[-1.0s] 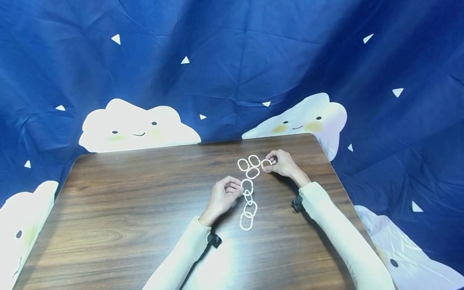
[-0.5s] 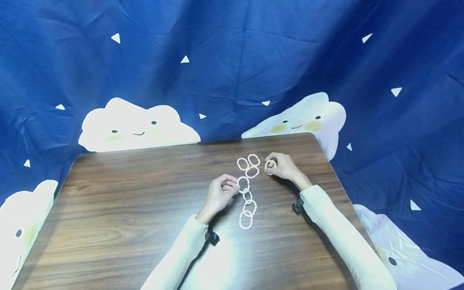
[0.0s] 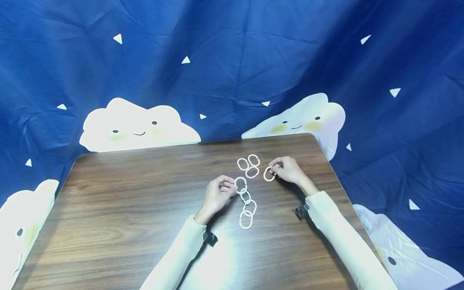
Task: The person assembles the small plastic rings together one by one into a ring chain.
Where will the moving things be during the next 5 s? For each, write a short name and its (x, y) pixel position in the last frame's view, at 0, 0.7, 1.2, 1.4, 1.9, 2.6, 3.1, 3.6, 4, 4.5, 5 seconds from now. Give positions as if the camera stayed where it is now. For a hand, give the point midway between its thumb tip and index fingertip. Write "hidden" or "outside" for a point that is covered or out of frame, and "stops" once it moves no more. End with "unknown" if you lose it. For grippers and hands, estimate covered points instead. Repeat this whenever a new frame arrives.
white plastic ring: (270, 173) (268, 186) (265, 185) (263, 183) (256, 182) (251, 183) (247, 183) (247, 183) (249, 184) (244, 187) (244, 188)
right hand: (276, 167) (273, 178) (274, 179) (272, 179) (266, 178) (261, 179) (259, 181) (260, 179) (259, 180) (254, 182) (251, 182)

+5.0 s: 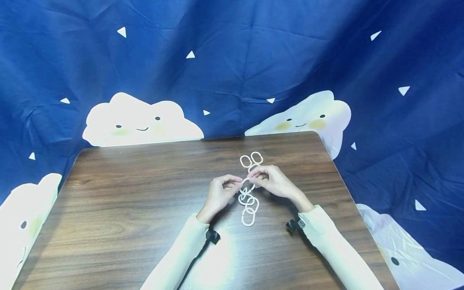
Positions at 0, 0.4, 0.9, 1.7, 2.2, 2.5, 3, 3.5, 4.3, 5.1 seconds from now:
white plastic ring: (254, 168) (254, 168) (254, 168) (255, 169) (255, 170) (254, 172) (255, 175) (256, 173) (253, 174) (245, 176)
right hand: (254, 180) (254, 178) (263, 165) (264, 165) (260, 170) (260, 172) (263, 170) (265, 169) (262, 170) (255, 173)

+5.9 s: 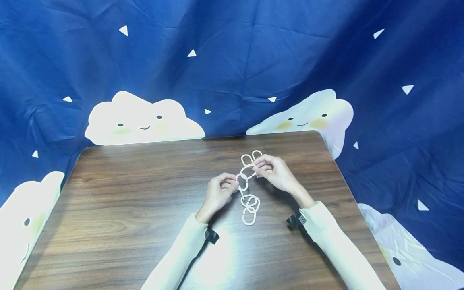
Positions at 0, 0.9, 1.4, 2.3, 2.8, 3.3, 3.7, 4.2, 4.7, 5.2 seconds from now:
white plastic ring: (249, 172) (245, 173) (244, 176) (241, 175) (239, 175) (238, 173) (237, 173) (235, 173) (232, 171) (233, 169)
left hand: (243, 182) (242, 176) (244, 174) (242, 177) (241, 178) (239, 176) (238, 176) (236, 176) stops
right hand: (259, 168) (255, 168) (252, 170) (258, 157) (263, 153) (261, 154) (261, 156) (263, 158) (264, 158) (270, 154)

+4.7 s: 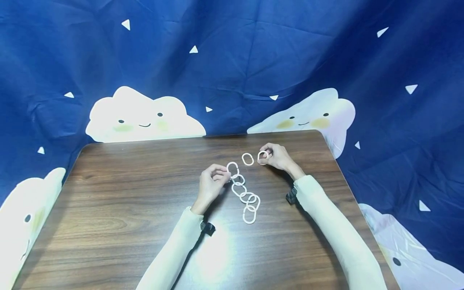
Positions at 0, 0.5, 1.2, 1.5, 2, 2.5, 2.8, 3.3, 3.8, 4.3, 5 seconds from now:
white plastic ring: (262, 157) (265, 160) (260, 158) (255, 159) (246, 163) (242, 164) (239, 165) (238, 166) (237, 167) (238, 163) (236, 161)
right hand: (265, 156) (271, 153) (269, 154) (265, 155) (257, 159) (252, 160) (250, 162) (249, 162) (248, 164) (248, 160) (247, 156)

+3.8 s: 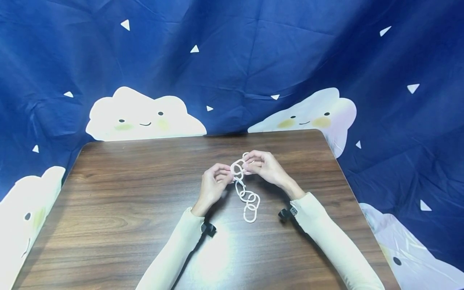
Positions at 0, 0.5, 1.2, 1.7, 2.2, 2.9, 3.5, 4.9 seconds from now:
left hand: (238, 173) (238, 172) (237, 171) (234, 162) (237, 158) (236, 161) stops
right hand: (249, 164) (249, 160) (248, 156) (248, 154) (247, 155) (248, 146) (253, 148) (254, 157)

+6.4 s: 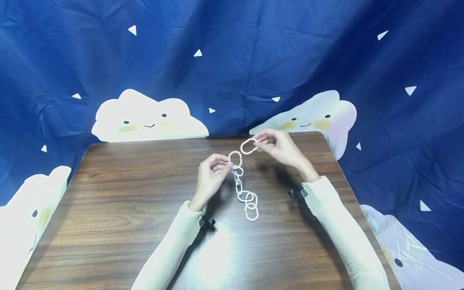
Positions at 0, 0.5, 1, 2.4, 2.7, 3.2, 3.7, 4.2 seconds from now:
white plastic ring chain: (240, 187) (240, 187) (240, 187) (240, 185) (241, 183) (242, 178) (244, 170) (246, 167)
white plastic ring: (249, 146) (244, 150) (239, 154) (238, 152) (239, 148) (241, 144) (246, 136) (249, 132)
left hand: (236, 162) (236, 163) (236, 162) (238, 162) (238, 161) (238, 164) (238, 175) (245, 187)
right hand: (260, 142) (254, 146) (250, 150) (248, 147) (248, 144) (251, 139) (256, 131) (260, 127)

